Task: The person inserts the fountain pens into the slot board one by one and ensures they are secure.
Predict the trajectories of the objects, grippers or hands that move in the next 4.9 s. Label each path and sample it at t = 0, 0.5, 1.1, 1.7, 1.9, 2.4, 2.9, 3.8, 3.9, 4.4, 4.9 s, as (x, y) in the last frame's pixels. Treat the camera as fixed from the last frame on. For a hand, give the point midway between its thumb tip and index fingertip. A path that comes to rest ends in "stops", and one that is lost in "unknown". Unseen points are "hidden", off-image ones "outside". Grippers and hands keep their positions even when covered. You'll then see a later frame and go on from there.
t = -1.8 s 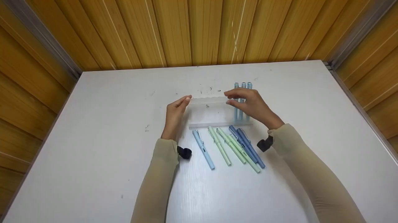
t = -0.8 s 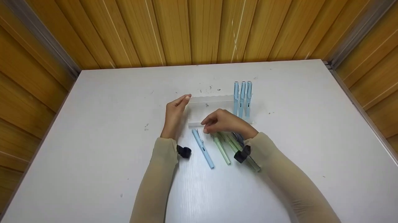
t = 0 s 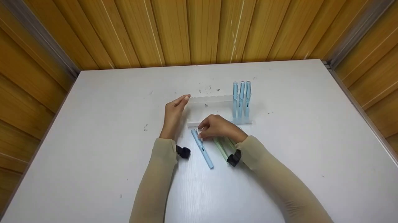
light blue fountain pen: (202, 149) (203, 149) (206, 148) (207, 146) (208, 143) (209, 143) (210, 140) (216, 123) (218, 120) (222, 110) (227, 103)
right hand: (202, 135) (199, 137) (198, 139) (198, 137) (198, 134) (198, 132) (202, 128) (213, 109) (215, 107) (223, 96) (229, 89)

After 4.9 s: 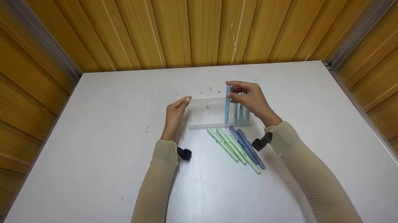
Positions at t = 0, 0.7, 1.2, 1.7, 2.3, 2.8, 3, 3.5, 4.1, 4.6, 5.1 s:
right hand: (230, 91) (233, 88) (233, 91) (232, 94) (233, 94) (233, 95) (233, 95) (232, 93) (231, 91) (233, 90) (237, 89)

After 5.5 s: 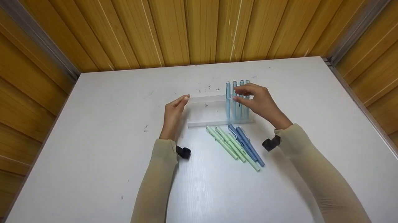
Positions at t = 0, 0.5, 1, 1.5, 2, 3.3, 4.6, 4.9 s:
dark blue fountain pen: (250, 147) (250, 147) (250, 147) (250, 147) (250, 147) (251, 148) (248, 134) (244, 128)
right hand: (237, 97) (242, 111) (246, 125) (246, 131) (245, 133) (240, 137) (241, 119) (240, 113)

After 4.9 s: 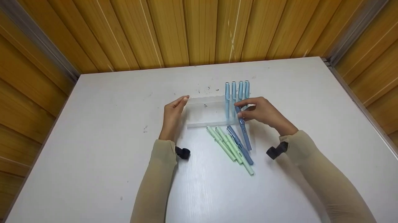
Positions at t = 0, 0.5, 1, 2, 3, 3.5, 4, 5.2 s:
dark blue fountain pen: (244, 128) (236, 117) (230, 107) (224, 99) (222, 102) stops
right hand: (239, 113) (236, 101) (231, 90) (228, 85) (225, 90) (224, 92) (222, 91) (222, 89)

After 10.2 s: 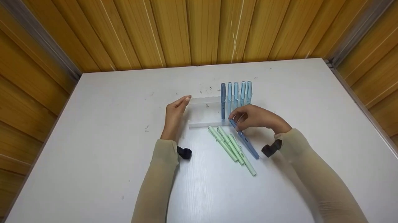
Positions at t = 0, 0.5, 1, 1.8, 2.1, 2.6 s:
dark blue fountain pen: (244, 139) (238, 130) (231, 118) (222, 106) (220, 103) (220, 101)
right hand: (236, 127) (232, 118) (228, 106) (225, 92) (225, 90) (225, 89)

